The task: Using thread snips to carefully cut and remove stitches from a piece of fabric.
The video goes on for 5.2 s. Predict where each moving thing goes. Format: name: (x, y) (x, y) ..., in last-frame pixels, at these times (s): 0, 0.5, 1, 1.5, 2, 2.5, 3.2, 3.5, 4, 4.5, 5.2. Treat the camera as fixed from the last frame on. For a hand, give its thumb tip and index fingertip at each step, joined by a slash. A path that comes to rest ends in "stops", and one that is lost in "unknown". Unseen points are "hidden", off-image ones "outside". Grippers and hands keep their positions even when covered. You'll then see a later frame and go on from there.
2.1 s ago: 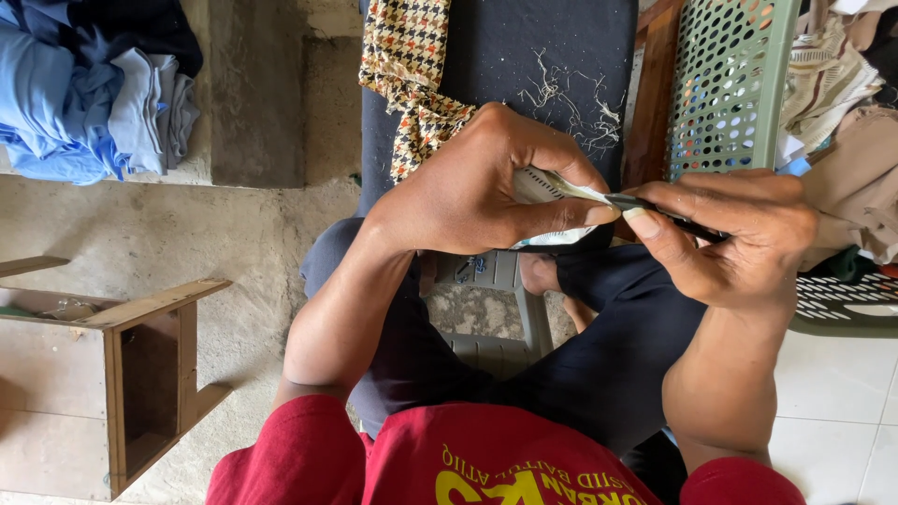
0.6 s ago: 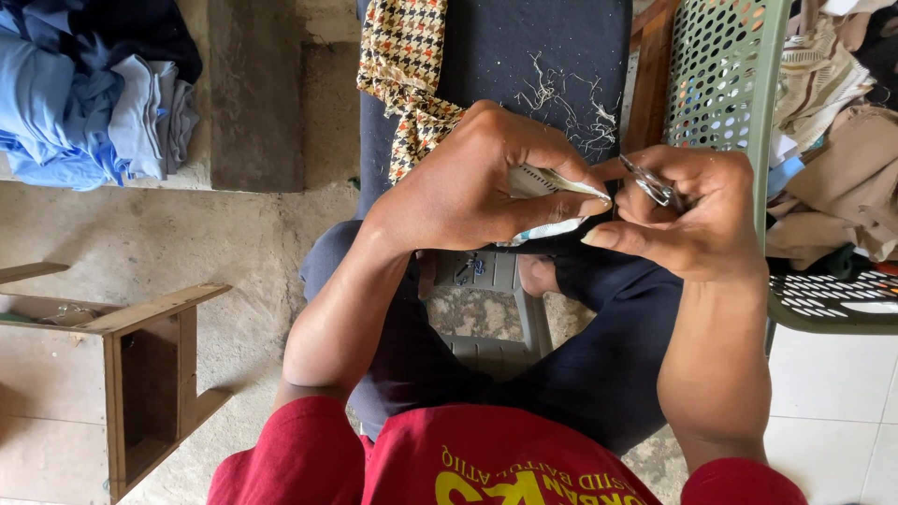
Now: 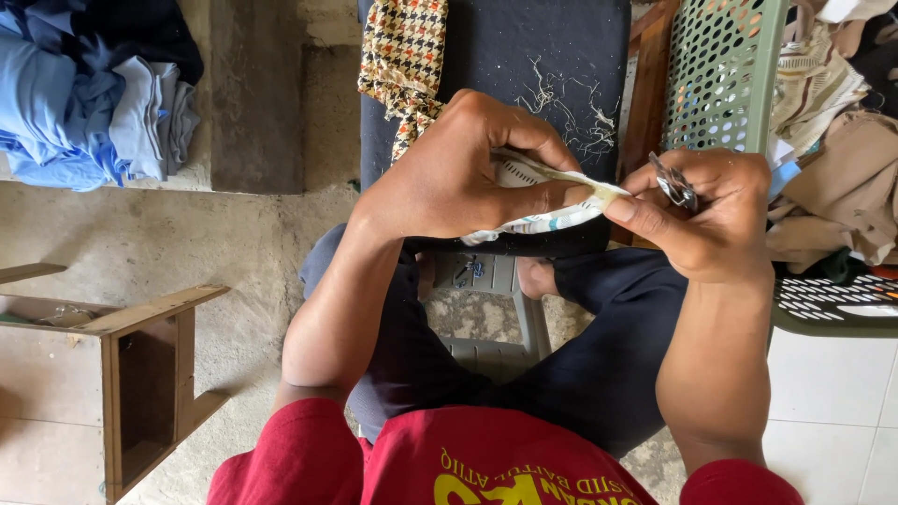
white and olive striped fabric piece: (547, 208) (550, 206) (547, 180) stops
metal thread snips with black blades: (673, 185) (675, 181) (666, 194) (649, 203) (647, 204) (646, 203) (644, 204) stops
left hand: (587, 197)/(585, 191) (600, 193)/(594, 190) (601, 204)/(605, 198) (596, 204)/(600, 198) (598, 203)/(597, 200) (600, 207)/(595, 203) (598, 203)/(590, 204) (602, 207)/(601, 204) (597, 203)/(589, 204) (605, 207)/(597, 207) (604, 204)/(595, 204)
right hand: (611, 199)/(621, 200) (614, 193)/(628, 200) (629, 203)/(618, 193) (632, 198)/(613, 185) (629, 195)/(616, 191) (628, 194)/(618, 203) (624, 195)/(616, 196) (620, 193)/(618, 206) (614, 199)/(608, 192) (615, 191)/(614, 198) (610, 189)/(610, 193)

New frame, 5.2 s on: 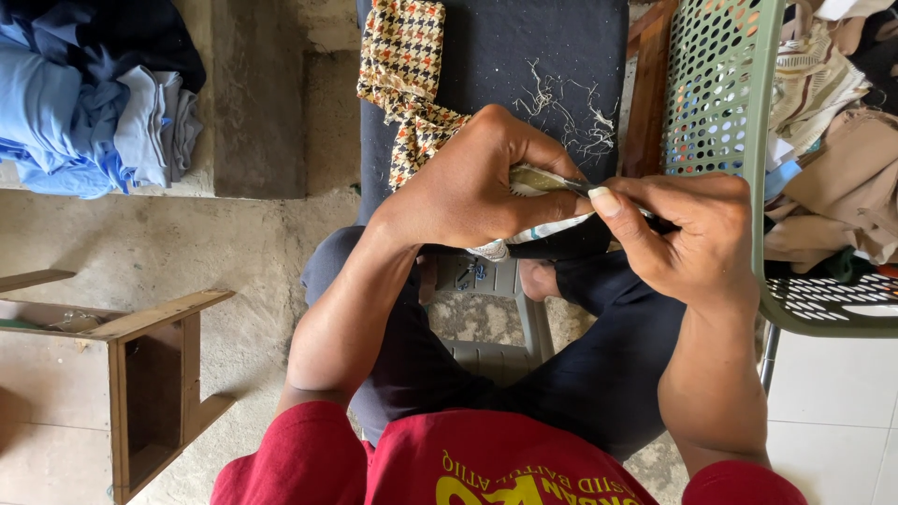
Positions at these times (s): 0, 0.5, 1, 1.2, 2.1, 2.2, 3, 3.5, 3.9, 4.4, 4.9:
white and olive striped fabric piece: (539, 184) (540, 184) (545, 182) (546, 182) (567, 205) (570, 206) (557, 213) stops
metal thread snips with black blades: (631, 206) (630, 206) (651, 184) (644, 169) (714, 182) (717, 179) (636, 189) (651, 177) (651, 179) (655, 186) (654, 188)
left hand: (596, 208)/(587, 208) (590, 204)/(587, 204) (600, 199)/(600, 200) (601, 202)/(600, 205) (587, 181)/(600, 156) (592, 181)/(610, 156) (602, 173)/(600, 172) (598, 161)/(599, 157) (599, 164)/(600, 161) (598, 170)/(601, 162) (597, 164)/(598, 171)
right hand: (604, 192)/(604, 197) (600, 194)/(600, 196) (638, 183)/(620, 185) (591, 219)/(598, 152) (639, 188)/(663, 191) (641, 184)/(665, 196) (662, 184)/(630, 174) (632, 174)/(643, 151) (630, 179)/(639, 154) (633, 176)/(637, 163) (632, 180)/(637, 166)

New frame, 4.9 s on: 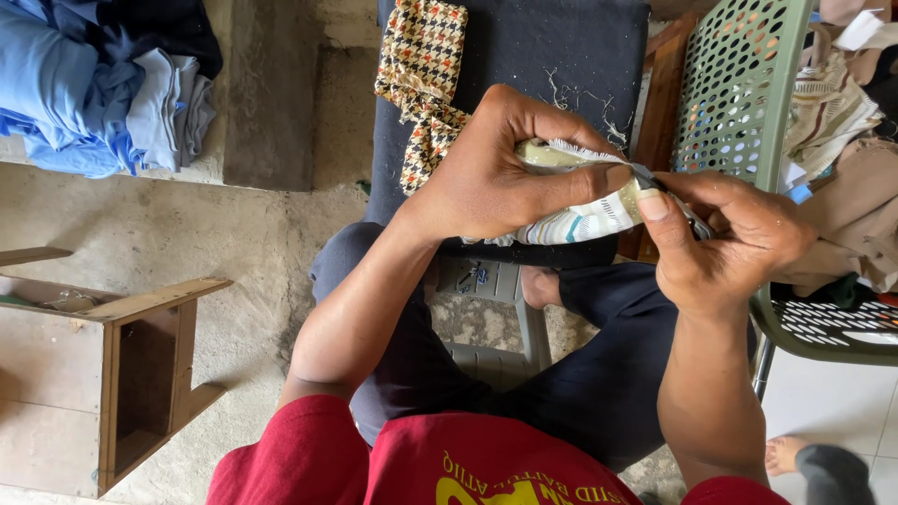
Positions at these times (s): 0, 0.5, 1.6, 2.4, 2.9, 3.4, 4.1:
white and olive striped fabric piece: (578, 219) (580, 219) (580, 228) (567, 181) (568, 184) stops
metal thread snips with black blades: (675, 202) (676, 202) (674, 208) (673, 212) (674, 214) (675, 218) (683, 223)
left hand: (629, 174)/(626, 181) (631, 178)/(632, 178) (629, 194)/(627, 200) (624, 199)/(629, 202) (623, 208)/(628, 207) (621, 214)/(628, 209) (621, 225)/(638, 213)
right hand: (654, 193)/(658, 180) (651, 191)/(657, 181) (648, 203)/(659, 184) (645, 205)/(656, 188) (644, 206)/(650, 194) (642, 217)/(655, 193) (653, 225)/(662, 199)

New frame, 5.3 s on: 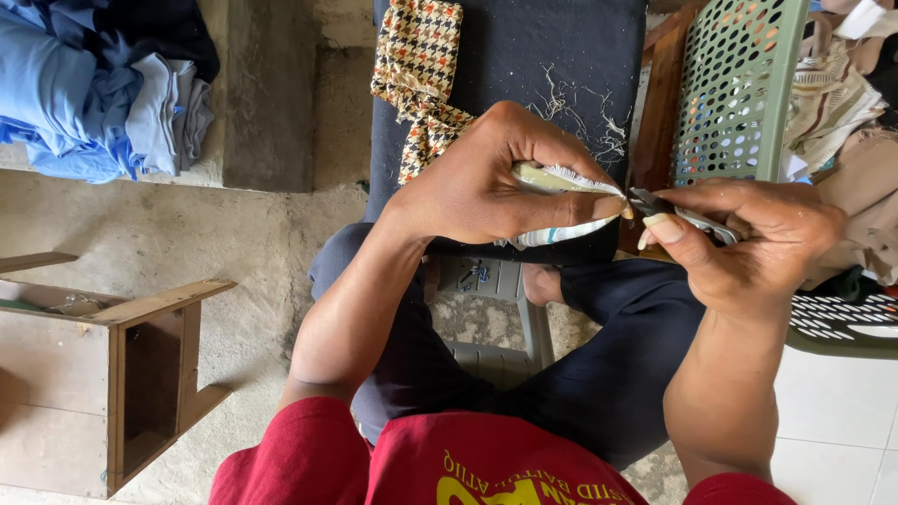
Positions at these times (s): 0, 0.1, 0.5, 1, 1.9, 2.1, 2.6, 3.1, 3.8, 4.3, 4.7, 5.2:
right hand: (656, 213)/(663, 190) (650, 213)/(655, 189) (641, 218)/(647, 197) (643, 215)/(651, 192) (639, 216)/(652, 195) (642, 214)/(654, 196) (639, 218)/(655, 198) (637, 223)/(653, 198) (632, 220)/(645, 205) (632, 217)/(648, 203) (641, 218)/(662, 197) (632, 219)/(651, 202)

